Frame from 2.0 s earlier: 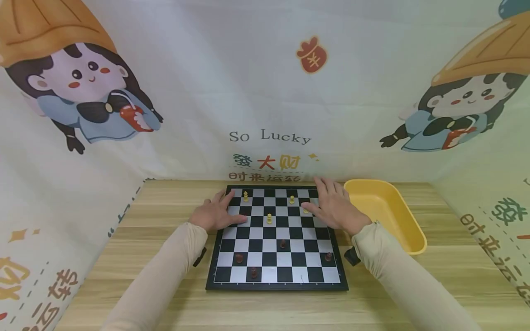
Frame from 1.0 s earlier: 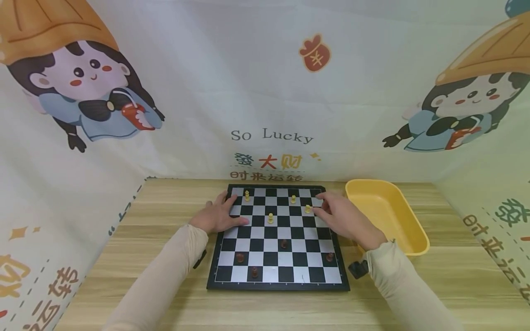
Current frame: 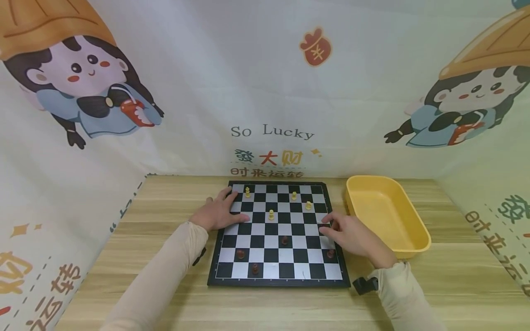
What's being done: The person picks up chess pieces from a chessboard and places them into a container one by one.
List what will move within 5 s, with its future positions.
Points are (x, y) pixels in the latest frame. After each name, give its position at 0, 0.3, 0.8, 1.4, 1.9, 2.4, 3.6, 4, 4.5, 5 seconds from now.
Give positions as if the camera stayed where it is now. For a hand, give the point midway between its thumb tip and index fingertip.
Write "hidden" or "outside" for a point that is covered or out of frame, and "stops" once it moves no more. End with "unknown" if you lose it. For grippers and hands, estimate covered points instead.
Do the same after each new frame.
dark brown chess pawn: (330, 254) (330, 254) (331, 253) (331, 253) (331, 252) (328, 251) (338, 222) (348, 214) (357, 210) (371, 204)
right hand: (311, 221) (311, 228) (313, 240) (319, 247) (318, 249) (316, 247) (327, 222) (335, 215) (344, 210) (356, 204)

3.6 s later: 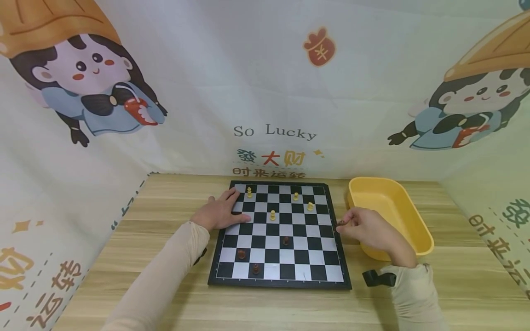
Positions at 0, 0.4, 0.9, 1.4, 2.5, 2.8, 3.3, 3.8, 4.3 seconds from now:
dark brown chess pawn: (340, 223) (350, 216) (360, 211) (374, 205) (377, 195) (375, 195) (370, 197) (370, 201) (370, 201)
right hand: (329, 223) (337, 217) (346, 212) (358, 206) (362, 196) (360, 196) (356, 197) (357, 202) (356, 203)

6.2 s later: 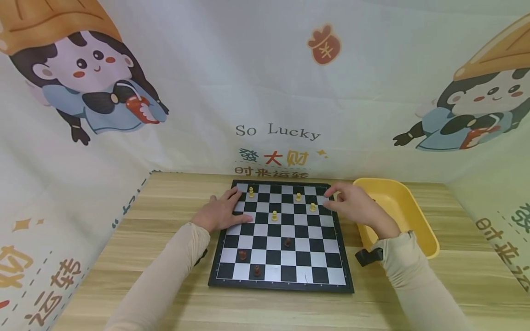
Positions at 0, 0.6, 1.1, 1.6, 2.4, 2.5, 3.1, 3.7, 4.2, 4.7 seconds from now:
dark brown chess piece: (288, 243) (288, 243) (288, 243) (289, 242) (289, 242) (289, 242) (289, 242) (289, 241) (290, 239) (297, 232)
right hand: (314, 198) (297, 210) (284, 222) (278, 232) (280, 238) (280, 239) (280, 240) (279, 239) (280, 235) (286, 230)

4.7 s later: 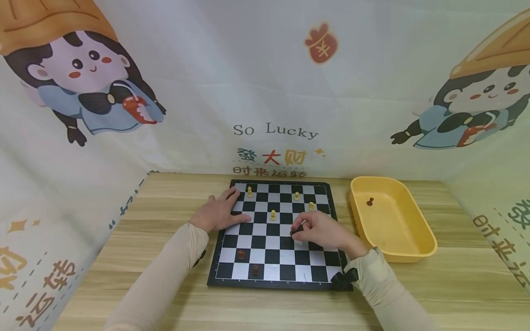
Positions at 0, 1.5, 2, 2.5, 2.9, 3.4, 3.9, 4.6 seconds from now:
dark brown chess piece: (296, 231) (323, 206) (334, 200) (352, 193) (365, 187) (372, 185) (377, 186) (377, 190)
right hand: (285, 229) (311, 208) (322, 202) (339, 196) (350, 192) (356, 189) (361, 189) (361, 192)

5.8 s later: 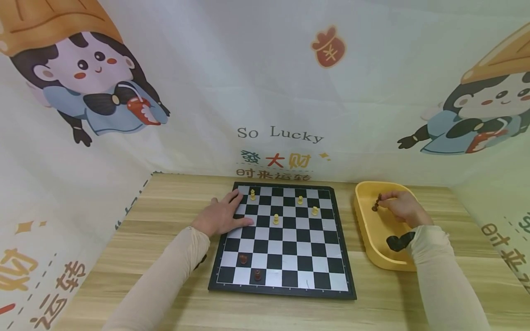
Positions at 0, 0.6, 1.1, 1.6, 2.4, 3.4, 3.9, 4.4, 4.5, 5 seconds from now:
dark brown chess piece: (378, 200) (365, 201) stops
right hand: (364, 199) (364, 198) (360, 191) (350, 188) (325, 189) (281, 213) (265, 230) (256, 242) (255, 244) (252, 258)

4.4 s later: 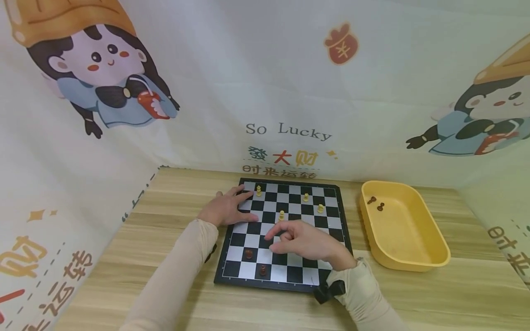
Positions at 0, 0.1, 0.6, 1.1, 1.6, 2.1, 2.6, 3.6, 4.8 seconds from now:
dark brown chess piece: (263, 270) (263, 270) (263, 270) (263, 270) (263, 269) (262, 268) (262, 265) (274, 243) (345, 199)
right hand: (262, 238) (261, 240) (258, 253) (258, 262) (258, 262) (256, 265) (256, 262) (266, 242) (329, 202)

